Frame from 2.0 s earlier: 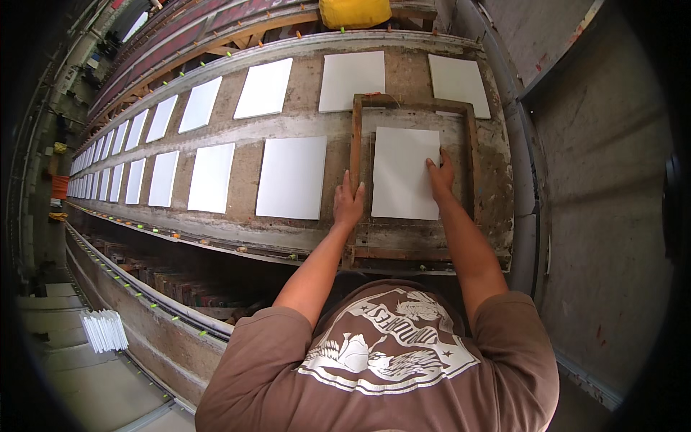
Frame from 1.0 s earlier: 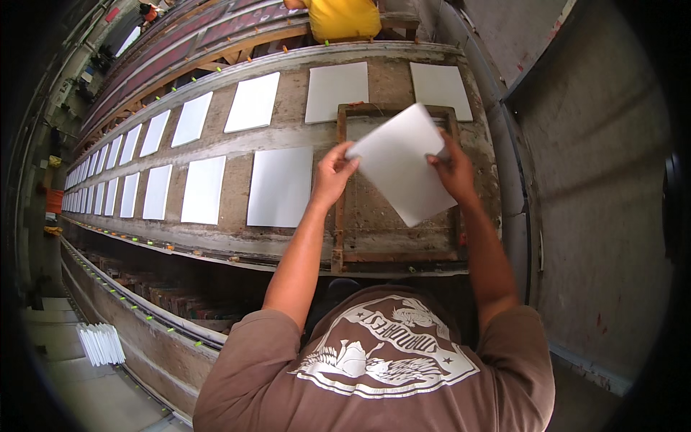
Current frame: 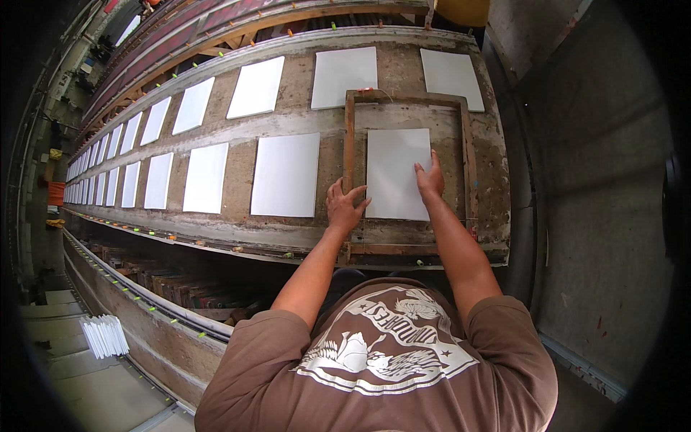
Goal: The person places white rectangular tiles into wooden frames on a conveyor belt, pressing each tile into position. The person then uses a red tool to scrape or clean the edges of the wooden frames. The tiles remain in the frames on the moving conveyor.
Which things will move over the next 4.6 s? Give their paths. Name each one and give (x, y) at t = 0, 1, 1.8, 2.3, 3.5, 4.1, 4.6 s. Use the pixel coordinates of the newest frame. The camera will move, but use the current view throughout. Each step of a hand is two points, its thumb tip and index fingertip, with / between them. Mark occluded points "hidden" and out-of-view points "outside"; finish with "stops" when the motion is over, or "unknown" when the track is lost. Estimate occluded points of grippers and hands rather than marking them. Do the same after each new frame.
left hand: (369, 201)/(364, 187) (369, 202)/(366, 190) (369, 202)/(366, 185) (377, 210)/(372, 189) (387, 206)/(373, 158) (387, 207)/(372, 158) (385, 189)/(362, 148)
right hand: (416, 165)/(434, 151) (416, 165)/(434, 151) (411, 170)/(428, 153) (397, 180)/(406, 160) (395, 176)/(403, 155) (392, 179)/(400, 155) (420, 173)/(435, 152)

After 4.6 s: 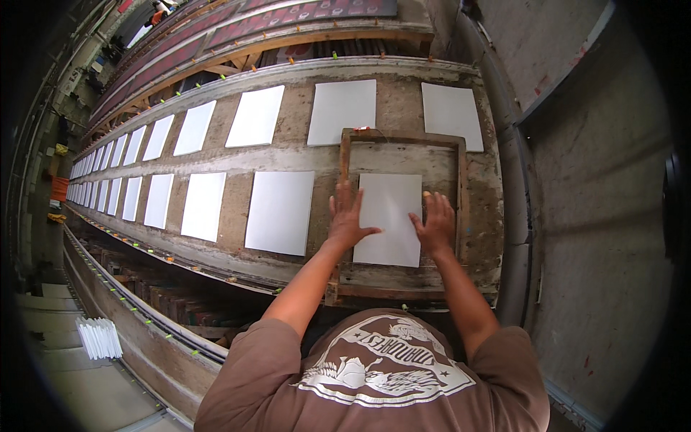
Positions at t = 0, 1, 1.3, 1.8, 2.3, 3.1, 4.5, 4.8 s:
left hand: (377, 229)/(356, 188) (344, 208)/(329, 201) (350, 200)/(336, 196) (336, 209)/(327, 208) (335, 209)/(326, 205) (341, 213)/(328, 206) (339, 230)/(328, 215) (342, 231)/(331, 215)
right hand: (413, 215)/(429, 194) (457, 228)/(474, 217) (467, 229)/(486, 216) (455, 230)/(473, 218) (447, 223)/(464, 210) (446, 226)/(467, 213) (456, 226)/(472, 217) (460, 227)/(475, 217)

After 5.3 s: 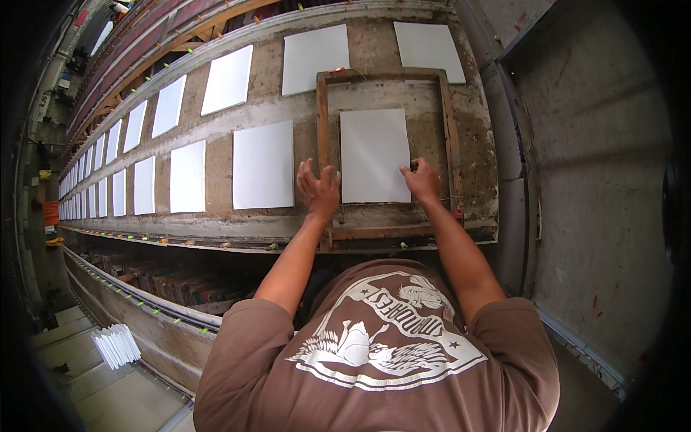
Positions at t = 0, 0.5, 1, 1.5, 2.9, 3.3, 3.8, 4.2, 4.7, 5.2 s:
wooden frame: (388, 153) (388, 153) (388, 153) (388, 153) (388, 153) (388, 153) (388, 153) (386, 152) (384, 137) (408, 159)
left hand: (338, 177)/(330, 169) (346, 187)/(340, 186) (346, 188)/(340, 183) (369, 169)/(362, 148) unknown
right hand: (404, 167)/(416, 164) (404, 166)/(415, 163) (406, 168)/(416, 164) (389, 160)/(397, 142) (362, 110)/(366, 120) (383, 122)/(387, 131) (435, 153)/(451, 143) (443, 181)/(461, 168) (455, 170)/(470, 156) (487, 187)/(499, 171)

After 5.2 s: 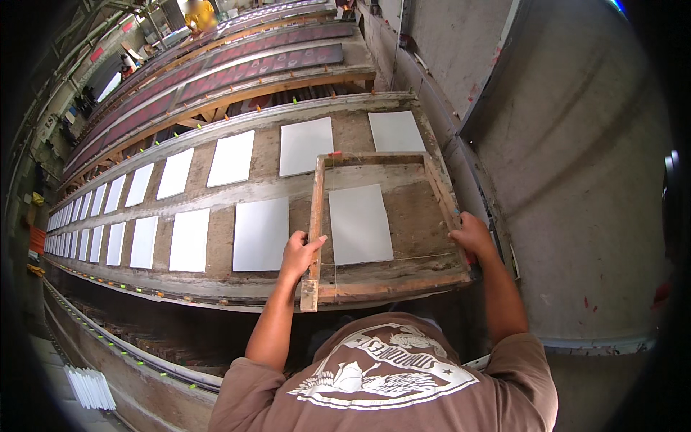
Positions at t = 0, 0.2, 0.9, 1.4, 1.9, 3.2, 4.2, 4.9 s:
wooden frame: (383, 224) (389, 226) (360, 192) (375, 136) (426, 139) (407, 324) (423, 346) (453, 349)
small pink folded card: hidden hidden hidden hidden (463, 100) (416, 326) (451, 357) (393, 248)
left hand: (322, 238)/(313, 236) (321, 235)/(305, 226) (268, 193)/(281, 194) (258, 136)/(283, 136) (285, 168)/(283, 163) (392, 403)/(392, 355) (443, 428)/(411, 401) outside/(459, 414)
right hand: (453, 236)/(462, 221) (455, 226)/(458, 211) (452, 200)/(452, 175) (475, 150)/(466, 129) (473, 165)/(471, 141) (445, 315)/(421, 295) (446, 344)/(442, 346) (397, 250)/(394, 248)

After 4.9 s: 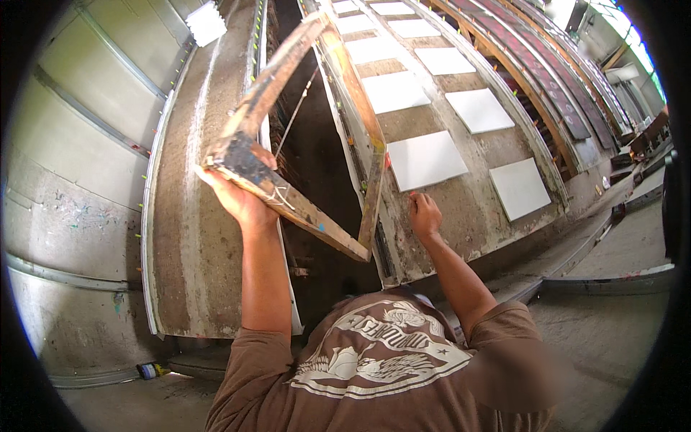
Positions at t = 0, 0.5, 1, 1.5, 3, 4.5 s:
wooden frame: (308, 146) (299, 149) (316, 146) (322, 146) (322, 150) (315, 149)
small pink folded card: (413, 195) (387, 222) hidden hidden hidden hidden
left hand: (192, 173)/(242, 143) (193, 175)/(246, 146) (224, 149)/(269, 133) (236, 144)/(277, 130) (237, 141)/(278, 132) (234, 143)/(267, 127)
right hand: (412, 200)/(413, 197) (386, 228)/(390, 220) (318, 192)/(312, 180) (311, 161)/(315, 161) (305, 202)/(309, 196) (293, 154)/(294, 150)

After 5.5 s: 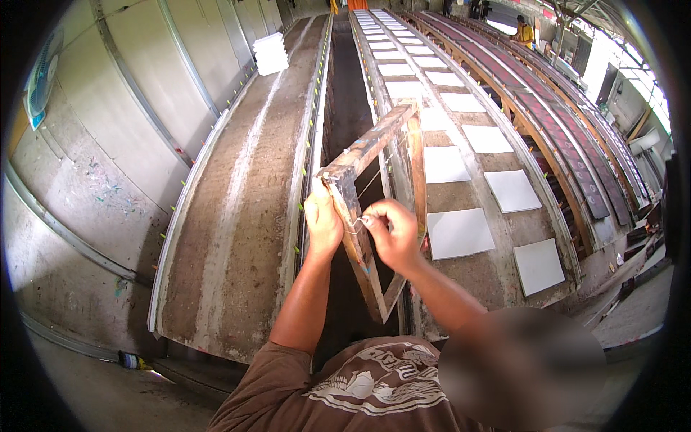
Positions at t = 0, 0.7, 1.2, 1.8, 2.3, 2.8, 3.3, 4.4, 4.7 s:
small pink folded card: hidden hidden hidden hidden hidden (410, 291) (423, 243) (350, 214) (349, 217)
left hand: (315, 185)/(344, 184) (331, 179)/(323, 171) (349, 208)/(322, 171) (331, 206)/(303, 176) (322, 206)/(301, 179) (329, 211)/(304, 180) (333, 213)/(306, 182) stops
right hand: (366, 218)/(368, 215) (367, 203)/(371, 203) (356, 197)/(356, 205) (368, 201)/(363, 209) (417, 284)/(425, 279) (406, 292)/(412, 292) (418, 250)/(421, 253) (357, 211)/(352, 213) (361, 210)/(350, 209)

